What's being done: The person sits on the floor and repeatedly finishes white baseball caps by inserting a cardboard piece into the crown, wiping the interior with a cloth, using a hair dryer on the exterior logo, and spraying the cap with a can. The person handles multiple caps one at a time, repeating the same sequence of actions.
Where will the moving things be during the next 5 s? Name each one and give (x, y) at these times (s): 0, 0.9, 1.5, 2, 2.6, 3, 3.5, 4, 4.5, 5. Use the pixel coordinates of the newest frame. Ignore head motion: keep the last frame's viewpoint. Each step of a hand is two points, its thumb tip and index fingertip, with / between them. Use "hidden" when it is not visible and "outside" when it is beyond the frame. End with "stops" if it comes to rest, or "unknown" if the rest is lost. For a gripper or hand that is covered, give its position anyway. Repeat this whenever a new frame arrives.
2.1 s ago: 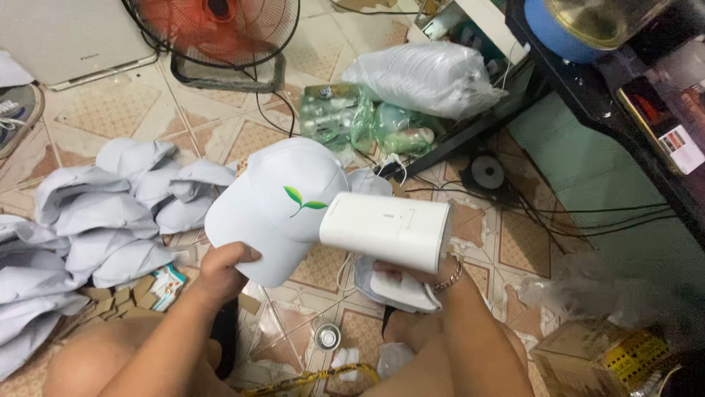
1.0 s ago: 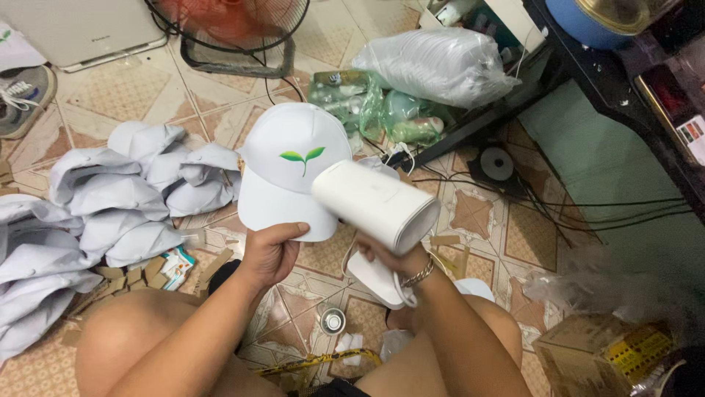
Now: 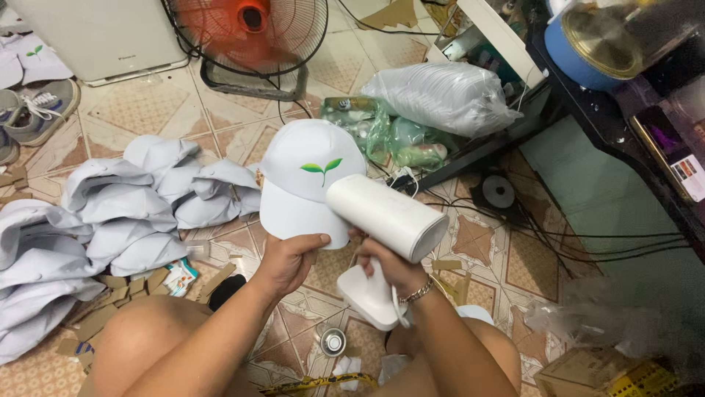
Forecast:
white cap with green sprout logo: (310, 182) (321, 191) (321, 199) (304, 203) (270, 185) (236, 164) (231, 165) (272, 190) (289, 339) outside
white handheld steamer dryer: (386, 226) (372, 235) (414, 218) (399, 232) (396, 215) (321, 250) (310, 250) (336, 271) stops
silver spray can: (333, 342) (333, 342) (333, 342) (333, 342) (333, 342) (333, 342) (333, 342) (331, 316) outside outside
left hand: (323, 239)/(316, 204) (309, 264)/(320, 215) (306, 267)/(310, 235) (292, 258)/(296, 229) (241, 240)/(250, 196) (213, 209)/(216, 166) (214, 200)/(223, 172) (258, 239)/(256, 194) outside/(266, 350) outside
right hand: (363, 243)/(354, 234) (362, 252)/(362, 249) (392, 239)/(383, 230) (380, 252)/(379, 249) (369, 223)/(371, 227) (327, 264)/(331, 247) (329, 273)/(325, 258) (319, 334)/(330, 295) outside/(482, 356) outside/(518, 367)

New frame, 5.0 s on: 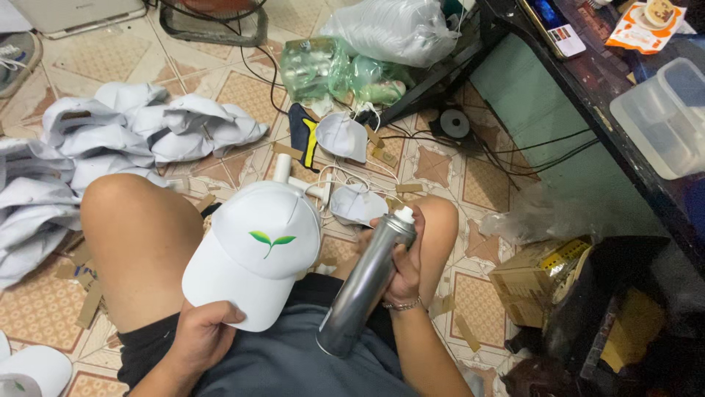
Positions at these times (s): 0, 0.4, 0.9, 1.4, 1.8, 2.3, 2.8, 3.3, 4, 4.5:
white cap with green sprout logo: (256, 254) (255, 239) (249, 230) (236, 223) (238, 215) (235, 217) (207, 214) (231, 250) (292, 263) (309, 269)
silver spray can: (366, 283) (390, 263) (336, 238) (327, 240) (297, 245) (281, 240) (302, 235) (300, 257) hidden hidden
watermelon plush toy: hidden hidden hidden hidden hidden hidden hidden hidden (183, 273) (244, 270)
green cloth: hidden hidden hidden hidden hidden hidden hidden hidden (279, 283) (317, 290)
brown patterned cloth: hidden hidden hidden hidden hidden (191, 200) hidden hidden (224, 234) (280, 242)
left hand: (236, 318)/(243, 264) (235, 305)/(240, 247) (228, 300)/(234, 240) (217, 293)/(221, 233) (243, 288)/(245, 252) (243, 293)/(241, 262) (223, 282)/(222, 259) (221, 271)/(223, 244) (278, 298)/(268, 253) (278, 307)/(287, 264)
right hand: (410, 244)/(412, 204) (417, 243)/(431, 207) (310, 252)/(334, 220) (297, 264)/(315, 229) (272, 260)/(289, 227) (267, 247)/(287, 211) (278, 238)/(301, 208) (297, 273)/(296, 241) (309, 264)/(306, 257) (331, 272)/(328, 266)

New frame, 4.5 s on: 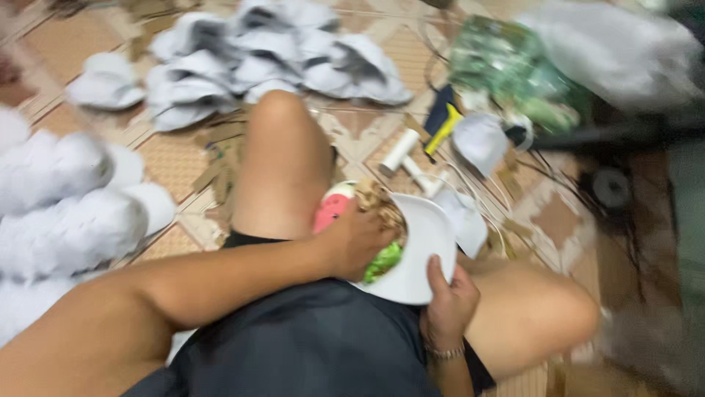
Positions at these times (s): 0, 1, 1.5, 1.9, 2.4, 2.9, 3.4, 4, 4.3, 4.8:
white cap with green sprout logo: (413, 248) (496, 213) (492, 207) (489, 202) (485, 195) (432, 252) (390, 252) (405, 250) (394, 261) (386, 277)
watermelon plush toy: (334, 210) (338, 138) (343, 142) (343, 142) (343, 142) hidden hidden hidden hidden hidden
green cloth: (383, 261) (359, 113) (368, 125) stops
brown patterned cloth: (377, 202) (329, 81) (321, 111) stops
bunch of cardboard strips: hidden hidden hidden (234, 157) (251, 94) (328, 178) (333, 200) (351, 251) (350, 242) (302, 226)
single cardboard strip: hidden hidden hidden hidden hidden hidden (379, 261) (453, 294) (410, 269) (379, 274)
left hand: (368, 266)/(394, 232) (336, 100)/(322, 69) (245, 189)/(229, 181) (263, 177)/(231, 165) (269, 106)/(264, 99) (305, 135)/(340, 147) (343, 217)/(360, 210) (357, 276)/(356, 256) (332, 259)/(346, 234) (326, 274)/(310, 254)
right hand: (434, 264)/(432, 256) (532, 244)/(543, 240) unknown

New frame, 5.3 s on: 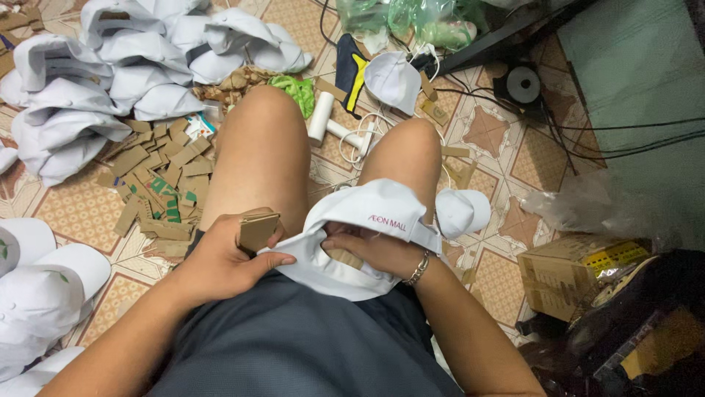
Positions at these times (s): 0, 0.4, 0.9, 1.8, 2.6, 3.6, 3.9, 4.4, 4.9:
white cap with green sprout logo: (355, 237) (354, 185) (349, 200) (337, 221) (342, 220) (341, 216) (337, 215) (336, 215) (351, 268)
bunch of cardboard strips: (258, 232) (245, 215) (265, 183) (312, 235) (284, 144) (364, 228) (356, 216) (244, 161) (301, 154)
single cardboard strip: (344, 254) (341, 236) (338, 213) (344, 225) (339, 220) hidden hidden hidden hidden
left hand: (288, 259)/(267, 250) (300, 221)/(275, 221) (300, 200)/(278, 196) (289, 226)/(321, 201) (288, 171)/(289, 161) (343, 227)/(340, 213) (333, 213)/(336, 201) (306, 205)/(275, 197) (319, 215)/(316, 187)
right hand: (329, 246)/(326, 237) (344, 240)/(329, 191) (386, 218)/(419, 194) (388, 223)/(382, 215) (415, 210)/(396, 201) (374, 222)/(396, 181) (360, 229)/(398, 195) (326, 295)/(340, 267) (417, 169)/(383, 197)

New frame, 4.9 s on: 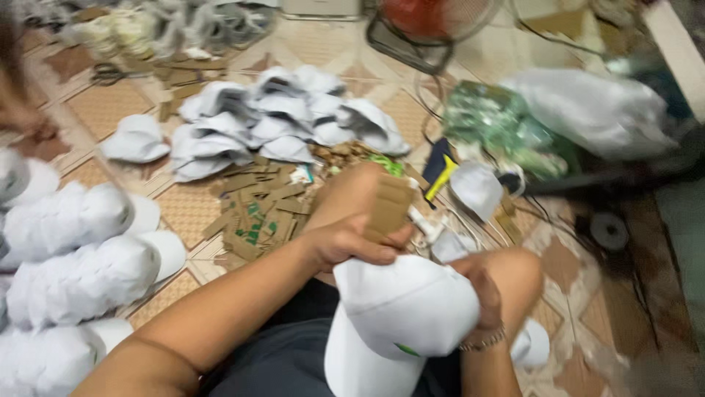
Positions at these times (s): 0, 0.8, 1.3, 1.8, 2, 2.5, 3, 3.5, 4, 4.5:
white cap with green sprout logo: (399, 320) (145, 110) (101, 101) hidden hidden hidden hidden hidden hidden hidden
watermelon plush toy: hidden (335, 172) (335, 172) (335, 172) (335, 172) (335, 172) (335, 172) (330, 183) (326, 194) (460, 117)
bunch of cardboard strips: (389, 207) (33, 106) (148, 116) (240, 124) (272, 127) (339, 167) (402, 196) (283, 105) (270, 60) (323, 82)
white cap with red lettering: (454, 247) (454, 247) (454, 247) (454, 247) (421, 251) (480, 212) (462, 193) (346, 162) (323, 77) (373, 115)
left hand: (391, 260)/(393, 237) (79, 101)/(70, 94) (77, 130)/(84, 136) (230, 154)/(223, 157) (294, 150)/(281, 150) (365, 196)/(352, 192) (425, 230)/(426, 200) (312, 143)/(308, 127) (308, 81)/(292, 73) (347, 112)/(340, 96)
right hand: (477, 248)/(439, 265) (436, 173)/(429, 187) (478, 203)/(474, 215) (487, 255)/(487, 249) (424, 261)/(419, 251) (503, 215)/(500, 211) (476, 204)/(486, 188) (408, 159)/(420, 151) (337, 184)/(343, 178) (467, 163)/(482, 139)

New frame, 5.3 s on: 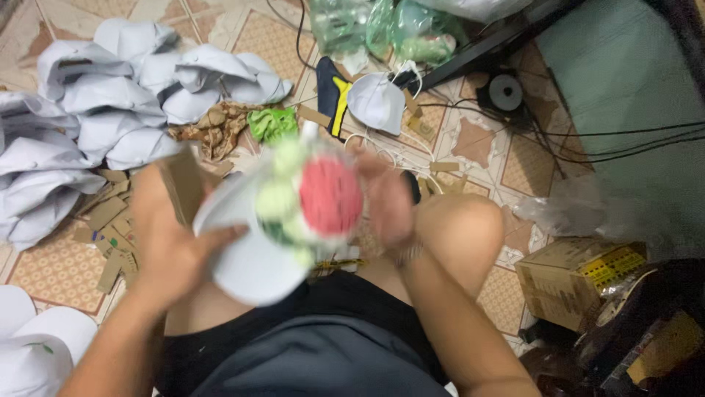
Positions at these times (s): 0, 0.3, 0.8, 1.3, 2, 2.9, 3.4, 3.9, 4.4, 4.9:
watermelon plush toy: (311, 196) (211, 52) (171, 62) (201, 79) (192, 38) (160, 35) (314, 66) (459, 272) (374, 303) (368, 303)
green cloth: (272, 122) (272, 122) (281, 96) (275, 66) (291, 80) (261, 131) (444, 124) outside outside outside
brown patterned cloth: (214, 130) (214, 130) (214, 130) (214, 130) hidden (274, 116) (330, 191) (477, 385) (419, 341) (430, 357)
bunch of cardboard strips: (183, 187) (106, 87) (108, 105) (139, 112) (112, 91) (77, 96) (230, 105) (339, 269) (266, 312) (251, 307)
white cap with red lettering: (259, 240) (207, 111) (166, 102) (195, 112) (192, 92) (170, 92) (296, 125) (352, 315) (297, 346) (289, 349)
left hand: (235, 229)/(215, 209) (191, 111)/(150, 85) (161, 99)/(142, 93) (187, 113)/(162, 102) (182, 86)/(152, 80) (164, 97)/(133, 88) (277, 129)/(259, 111) (347, 302)/(355, 270) (281, 338)/(285, 290) (277, 341)/(282, 290)
right hand: (369, 180)/(354, 159) (302, 151)/(303, 144) (278, 127)/(289, 118) (341, 92)/(347, 84) (301, 110)/(309, 103) (252, 138)/(253, 129) (465, 151)/(455, 118) (410, 291)/(437, 272) (315, 301)/(313, 292) (317, 322)/(300, 284)

